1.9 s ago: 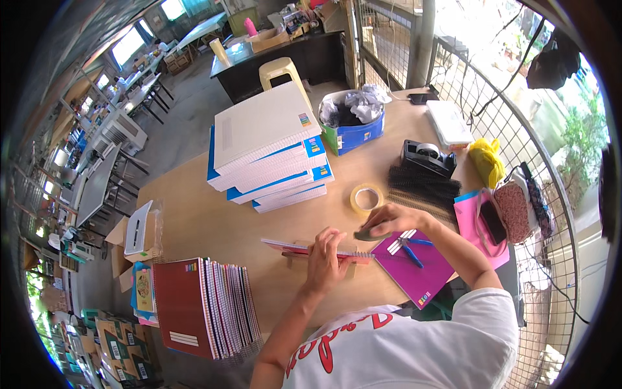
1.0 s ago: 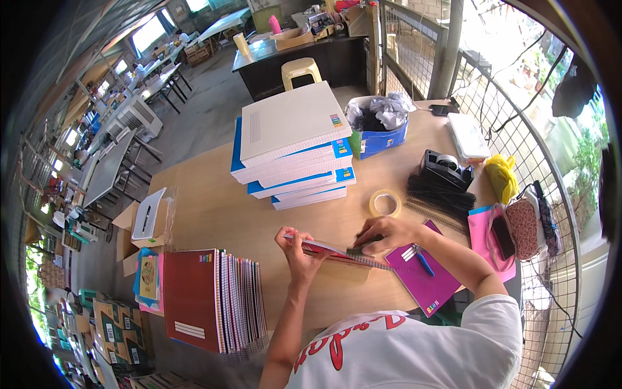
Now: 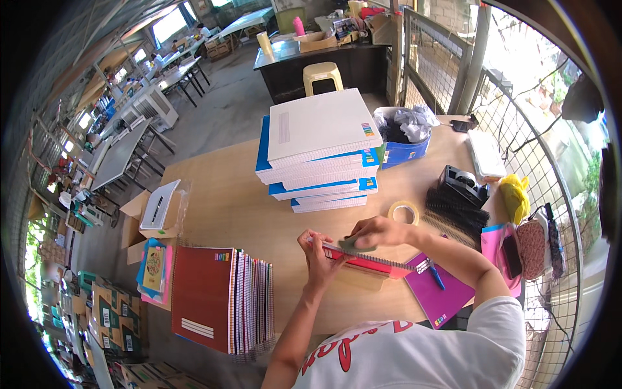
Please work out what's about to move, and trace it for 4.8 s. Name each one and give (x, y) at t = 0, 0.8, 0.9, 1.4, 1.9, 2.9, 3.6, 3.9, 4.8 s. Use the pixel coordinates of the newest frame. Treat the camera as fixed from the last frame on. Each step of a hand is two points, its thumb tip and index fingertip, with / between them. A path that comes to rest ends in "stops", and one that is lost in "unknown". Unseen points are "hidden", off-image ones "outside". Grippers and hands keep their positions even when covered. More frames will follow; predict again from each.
pinkish-red spiral notebook: (365, 263) (361, 261) (352, 262) (360, 260) (362, 262) (362, 261) (367, 258) (359, 262) (205, 294)
dark green block: (356, 244) (338, 241) (334, 244) (329, 234) (339, 231) stops
blue-handled pliers: (434, 273) (434, 273) (434, 273) (434, 273) (434, 272) (301, 213) (324, 227) (322, 247) (225, 248)
left hand: (358, 256)/(327, 237) (316, 244)/(310, 240) (316, 245)/(310, 239) (317, 244)/(304, 233) (318, 242)/(314, 236) (323, 242)/(310, 220) (327, 239)/(302, 216) (323, 241)/(289, 223) (176, 306)/(167, 295)
right hand: (360, 228)/(354, 235) (339, 239)/(337, 238) (337, 243)/(337, 239) (329, 237)/(330, 235) (432, 278)/(442, 261) (318, 233)/(319, 233) (333, 225)/(337, 211) (339, 249)/(336, 229) (234, 260)/(235, 240)

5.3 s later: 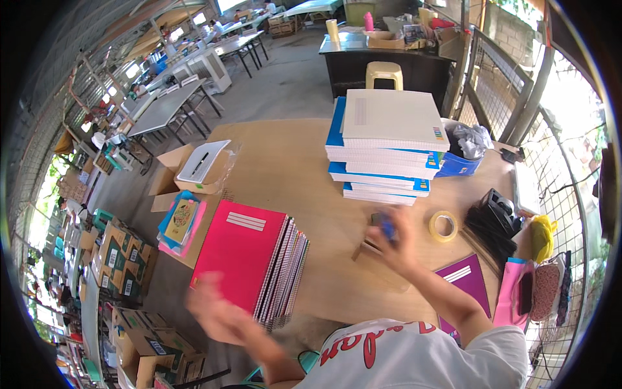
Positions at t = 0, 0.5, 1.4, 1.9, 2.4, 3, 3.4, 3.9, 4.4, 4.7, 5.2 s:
white notebook: (394, 119) (388, 119) (389, 117) (389, 115) (391, 115) (398, 110) (403, 106) (395, 184) (356, 227) (398, 247) (391, 249)
blue-handled pliers: (388, 229) (462, 281) (484, 280) stops
slotted wooden stand: (380, 266) (380, 266) (400, 259) (405, 259) stops
left hand: (238, 280)/(215, 259) (352, 126)/(335, 126) (425, 152)/(444, 144) (428, 148)/(441, 142) (425, 147)/(439, 140) (420, 131)/(442, 111) (427, 131)/(427, 89) (349, 198)/(340, 177) (336, 238)/(332, 224) (363, 253)/(361, 231) (430, 266)/(437, 252)
right hand: (372, 230)/(379, 212) (454, 285)/(472, 270) (416, 268)/(413, 246) (434, 262)/(437, 233) (444, 251)/(450, 218) (461, 203)/(465, 180) (434, 90)/(422, 106) (440, 202)/(440, 193) (393, 244)/(392, 229) (419, 270)/(422, 247) (449, 258)/(451, 245)

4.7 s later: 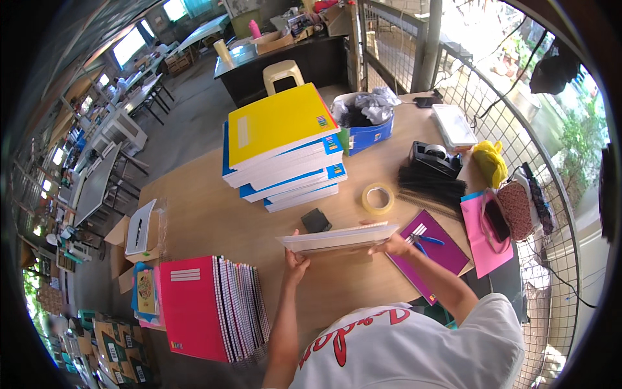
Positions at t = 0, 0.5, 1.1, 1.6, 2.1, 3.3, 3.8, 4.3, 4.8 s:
white notebook: (338, 238) (327, 246) (330, 240) (327, 243) (326, 241) (327, 246) stops
dark green block: (316, 221) (316, 221) (316, 221) (316, 221) (316, 221) (316, 221) (316, 221) (387, 216) (386, 231)
thin wire spiral coil: hidden hidden (432, 204) (415, 221) (409, 225) (402, 242) (382, 252) (373, 248) (369, 247)
left hand: (309, 258)/(297, 238) (371, 247)/(372, 231) (385, 234)/(379, 227) (374, 238)/(375, 235) (373, 239)/(376, 235) (371, 246)/(374, 242) (391, 257)/(388, 250) (379, 251)/(368, 244) (376, 250)/(363, 237)
right hand: (366, 252)/(360, 229) (396, 225)/(392, 212) (423, 194)/(416, 186) (392, 232)/(386, 227) (393, 232)/(387, 228) (388, 250)/(386, 240) (345, 230)/(330, 215) (391, 221)/(376, 219) (392, 238)/(381, 231)

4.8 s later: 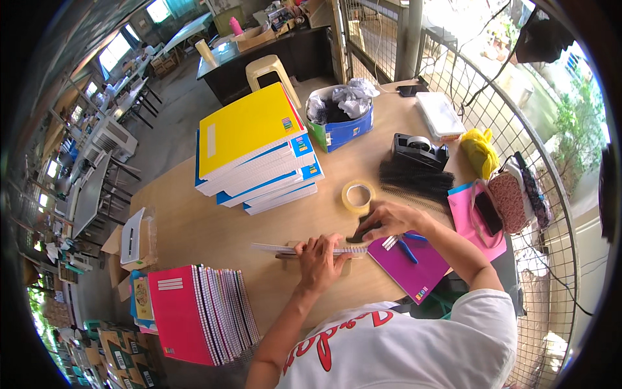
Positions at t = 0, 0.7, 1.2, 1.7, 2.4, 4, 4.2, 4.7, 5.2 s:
white notebook: (304, 251) (306, 252) (310, 251) (313, 250) (311, 253) (323, 252) (319, 252) (322, 251) (327, 250)
dark green block: (363, 233) (345, 229) (326, 239) (310, 228) (298, 238) (295, 233) (295, 233) hidden hidden
blue-handled pliers: (408, 245) (408, 245) (408, 245) (408, 245) (408, 245) (404, 236) (324, 221) (231, 227) (260, 246)
thin wire spiral coil: (345, 251) (326, 248) (326, 251) (322, 247) (317, 249) (325, 247) (320, 246) (325, 244) hidden
left hand: (352, 253)/(338, 241) (314, 252)/(282, 245) (311, 250)/(283, 243) (311, 251)/(281, 241) (271, 246)/(259, 238) (273, 251)/(265, 245) (276, 248)/(268, 242) (280, 244)/(266, 231) (284, 243)/(258, 228)
right hand: (369, 241)/(360, 233) (350, 244)/(340, 233) (338, 237)/(328, 234) (315, 225)/(309, 227) (301, 235)/(300, 235) (406, 239)/(412, 223) (348, 220)/(342, 199) (266, 237)/(265, 237) (289, 240)/(289, 224)

